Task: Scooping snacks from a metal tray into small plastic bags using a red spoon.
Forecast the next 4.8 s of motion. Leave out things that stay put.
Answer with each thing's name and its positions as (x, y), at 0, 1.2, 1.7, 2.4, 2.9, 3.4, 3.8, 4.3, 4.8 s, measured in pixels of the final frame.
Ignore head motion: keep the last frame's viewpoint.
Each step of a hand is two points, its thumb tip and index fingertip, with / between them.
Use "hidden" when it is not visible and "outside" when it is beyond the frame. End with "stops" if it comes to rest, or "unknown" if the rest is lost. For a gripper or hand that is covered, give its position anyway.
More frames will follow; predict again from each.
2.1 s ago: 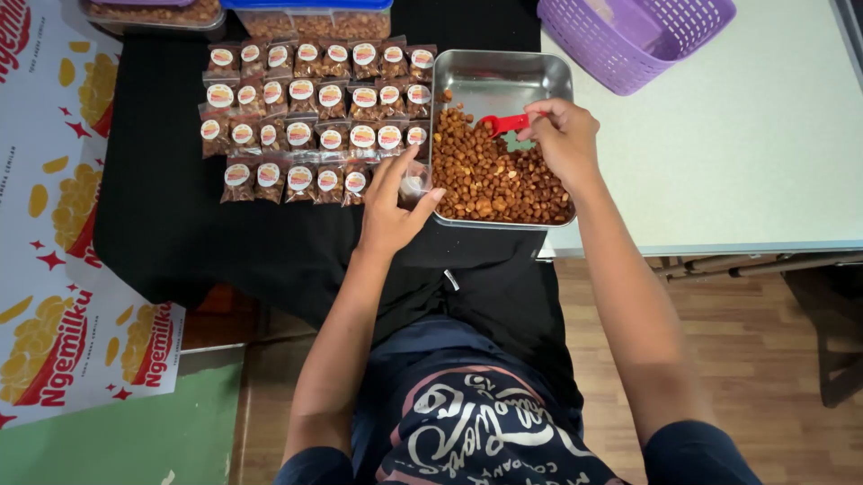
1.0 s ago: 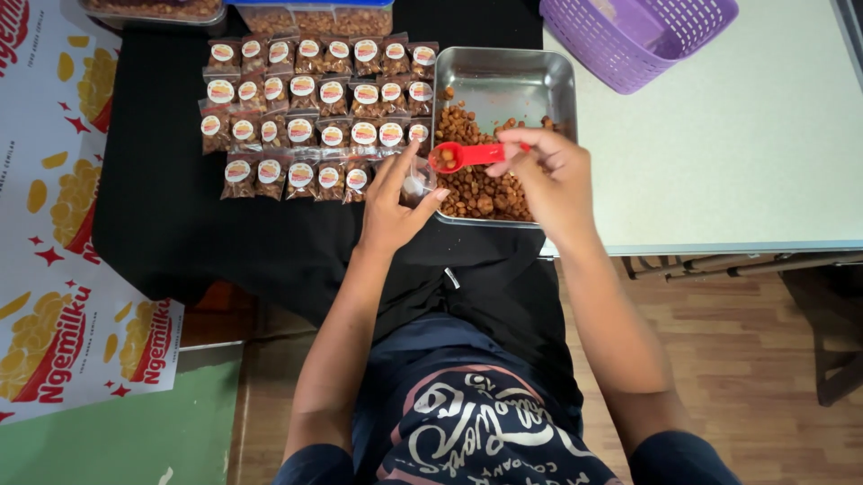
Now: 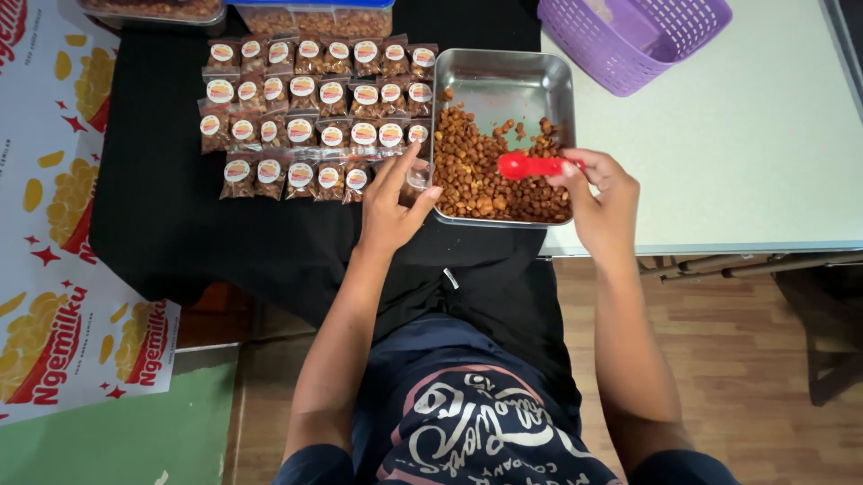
red plastic spoon: (531, 166) (557, 184) stops
small clear plastic snack bag: (414, 181) (417, 183) (416, 180) (414, 181) (441, 198) (438, 194) (447, 190) (440, 195) (441, 203)
left hand: (441, 189)/(420, 146) (438, 187)/(422, 147) (437, 187)/(419, 145) (427, 183)/(419, 145) (456, 210)/(445, 168) (454, 205)/(438, 163) (459, 204)/(443, 165) (454, 206)/(441, 168) (451, 205)/(449, 174)

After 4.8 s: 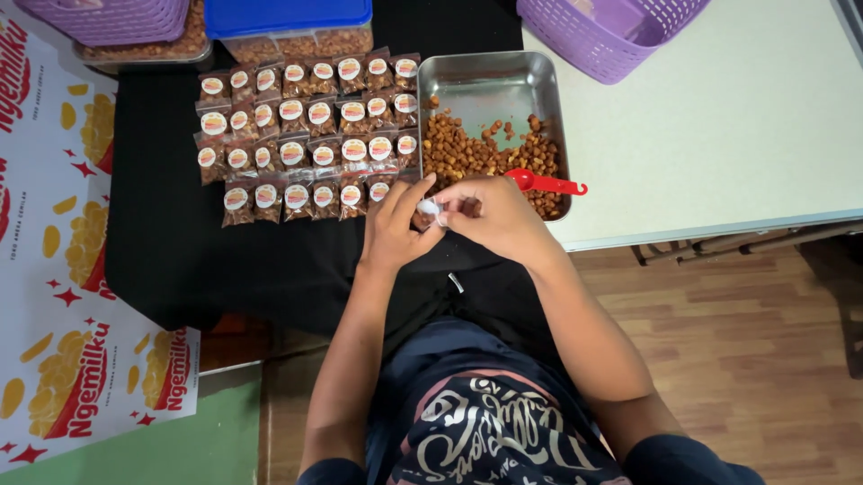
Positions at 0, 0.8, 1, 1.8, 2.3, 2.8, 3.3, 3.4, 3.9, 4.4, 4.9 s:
red plastic spoon: (543, 183) (543, 183) (543, 183) (543, 183) (543, 183) (543, 183) (541, 171) (537, 163) (523, 114) (497, 122) (499, 126)
left hand: (440, 212)/(434, 182) (437, 206)/(430, 178) (432, 204)/(431, 179) (443, 208)/(427, 178) (450, 216)/(433, 183) (448, 214)/(423, 175) stops
right hand: (447, 221)/(435, 204) (461, 214)/(443, 187) (471, 210)/(451, 188) (452, 214)/(427, 198) (447, 215)/(436, 196) (568, 171)/(589, 156) (569, 169)/(568, 163) (568, 163)/(566, 159) (572, 114)/(549, 123) (541, 119)/(516, 126) (540, 120)/(518, 119)

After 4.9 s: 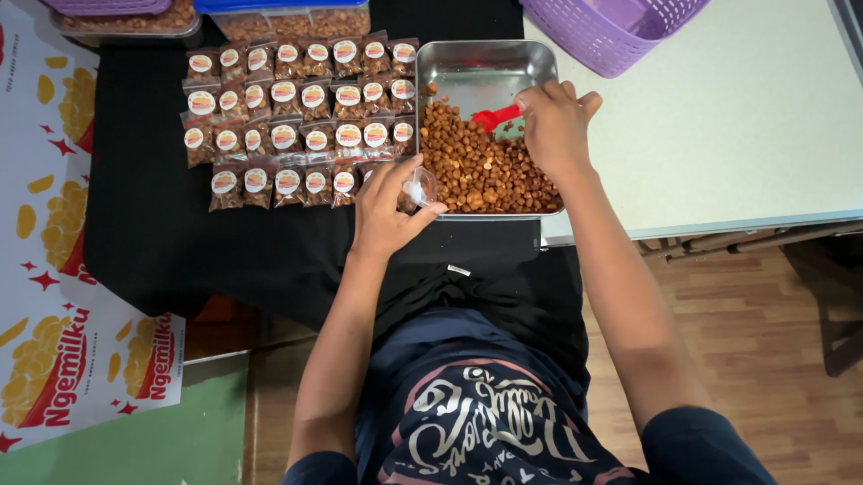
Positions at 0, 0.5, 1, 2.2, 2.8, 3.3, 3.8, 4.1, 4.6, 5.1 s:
red plastic spoon: (499, 116) (498, 116) (501, 117) (507, 118) (468, 156) (429, 179) (435, 160) (483, 143) (524, 112) (498, 129)
small clear plastic snack bag: (417, 190) (417, 190) (417, 190) (417, 190) (419, 190) (417, 190) (398, 179) (372, 171) (386, 177) (387, 177)
left hand: (445, 204)/(419, 158) (444, 203)/(420, 159) (445, 203)/(421, 158) (445, 203)/(421, 157) (448, 202)/(421, 157) (444, 200)/(420, 159) (423, 186)/(400, 150) (357, 185)/(372, 141) (407, 186)/(387, 148) (407, 182)/(385, 143)
right hand: (540, 112)/(518, 110) (534, 110)/(519, 114) (534, 109)/(521, 111) (547, 107)/(531, 123) (502, 140)/(492, 146) (446, 175)/(435, 168) (453, 164)/(446, 156) (498, 137)/(495, 135) (540, 108)/(539, 100) (517, 119)/(514, 120)

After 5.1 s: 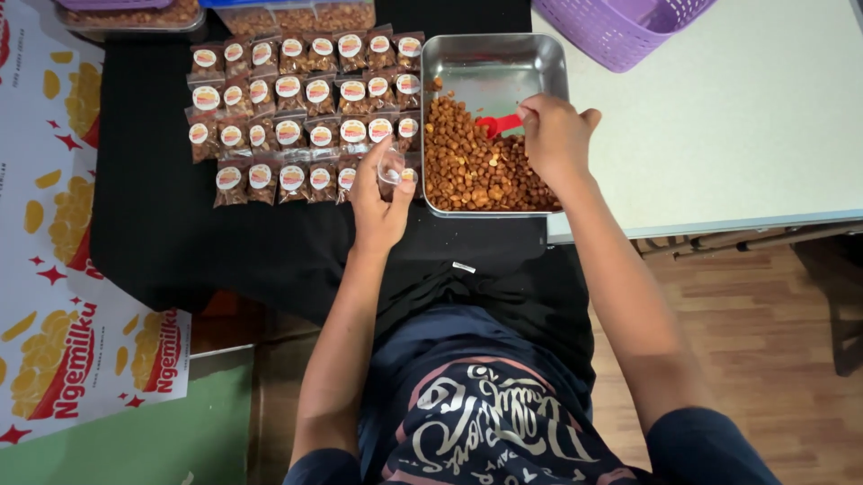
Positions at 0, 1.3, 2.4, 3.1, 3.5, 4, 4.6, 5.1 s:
red plastic spoon: (503, 123) (499, 122) (432, 157) (417, 158) (460, 132) (518, 119) (497, 112) (490, 118)
left hand: (410, 177)/(388, 137) (433, 183)/(397, 138) (433, 184)/(402, 140) (436, 183)/(399, 140) (404, 170)/(389, 137) (418, 175)/(393, 139) (418, 178)/(397, 144) (403, 188)/(396, 145)
right hand: (523, 113)/(520, 114) (514, 118)/(518, 113) (445, 156)/(452, 147) (435, 158)/(429, 157) (481, 135)/(483, 130) (531, 127)/(532, 116) (520, 115)/(514, 107) (500, 118)/(504, 119)

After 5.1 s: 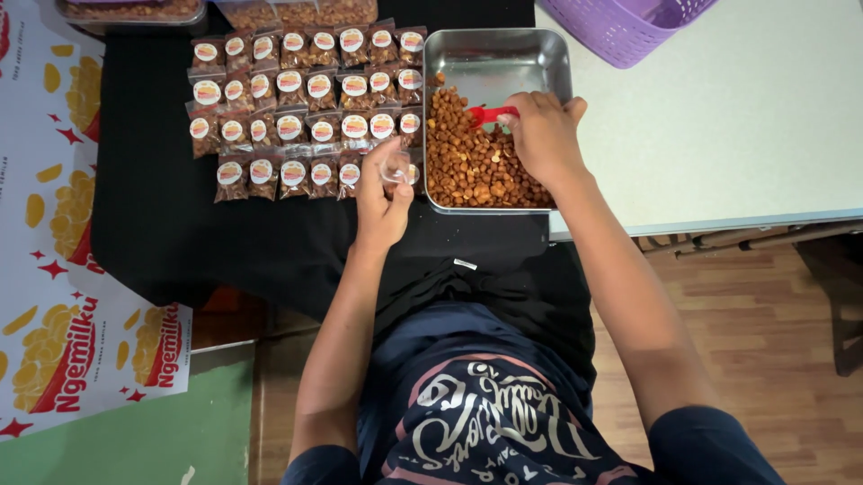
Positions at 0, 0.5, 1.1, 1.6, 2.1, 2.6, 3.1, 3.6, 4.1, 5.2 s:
red plastic spoon: (494, 115) (497, 111) (499, 109) (498, 112) (497, 111) (470, 130) (449, 143) (441, 149) (435, 150) (523, 131)
left hand: (405, 185)/(398, 141) (406, 181)/(401, 144) (410, 180)/(402, 150) (415, 179)/(404, 148) (424, 180)/(405, 147) (427, 182)/(403, 151) (426, 180)/(408, 150) (427, 180)/(408, 151) (428, 182)/(409, 150) (438, 188)/(406, 167)
right hand: (503, 115)/(507, 115) (511, 109)/(509, 113) (515, 109)/(515, 109) (515, 111)/(513, 112) (507, 110)/(513, 109) (491, 136)/(495, 122) (458, 146)/(470, 134) (446, 151)/(460, 142) (445, 147)/(456, 149) (534, 139)/(543, 129)

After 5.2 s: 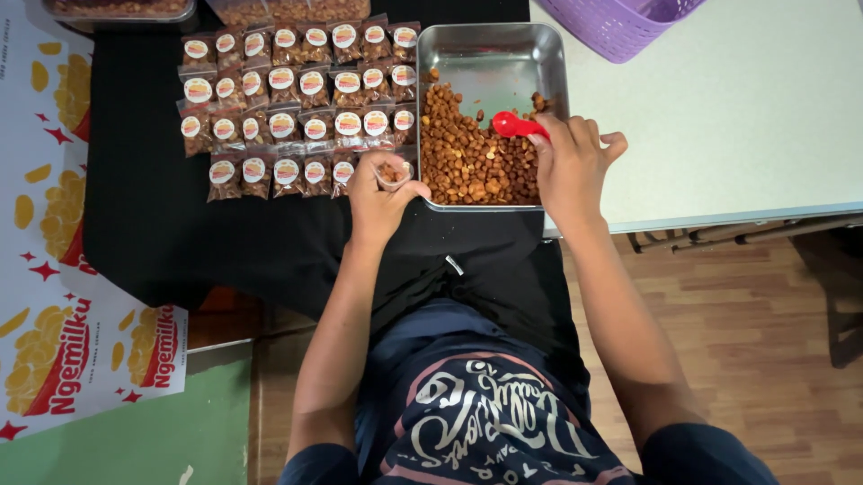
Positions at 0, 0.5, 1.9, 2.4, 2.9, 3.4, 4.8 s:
red plastic spoon: (519, 127) (519, 127) (494, 113) (492, 112) (496, 106) (496, 100) (435, 161)
small clear plastic snack bag: (391, 174) (386, 174) (395, 175) (393, 171) (398, 172) (404, 177) (409, 177)
left hand: (434, 184)/(401, 164) (411, 171)/(389, 160) (420, 176)/(397, 156) (420, 182)/(396, 150) (430, 181)/(401, 149) (429, 186)/(414, 161) (436, 187)/(413, 159)
right hand: (530, 134)/(539, 124) (528, 137)/(537, 128) (515, 106)/(504, 114) (505, 119)/(507, 107) (508, 114)/(511, 102) (505, 109)/(513, 97) (452, 157)/(455, 154)

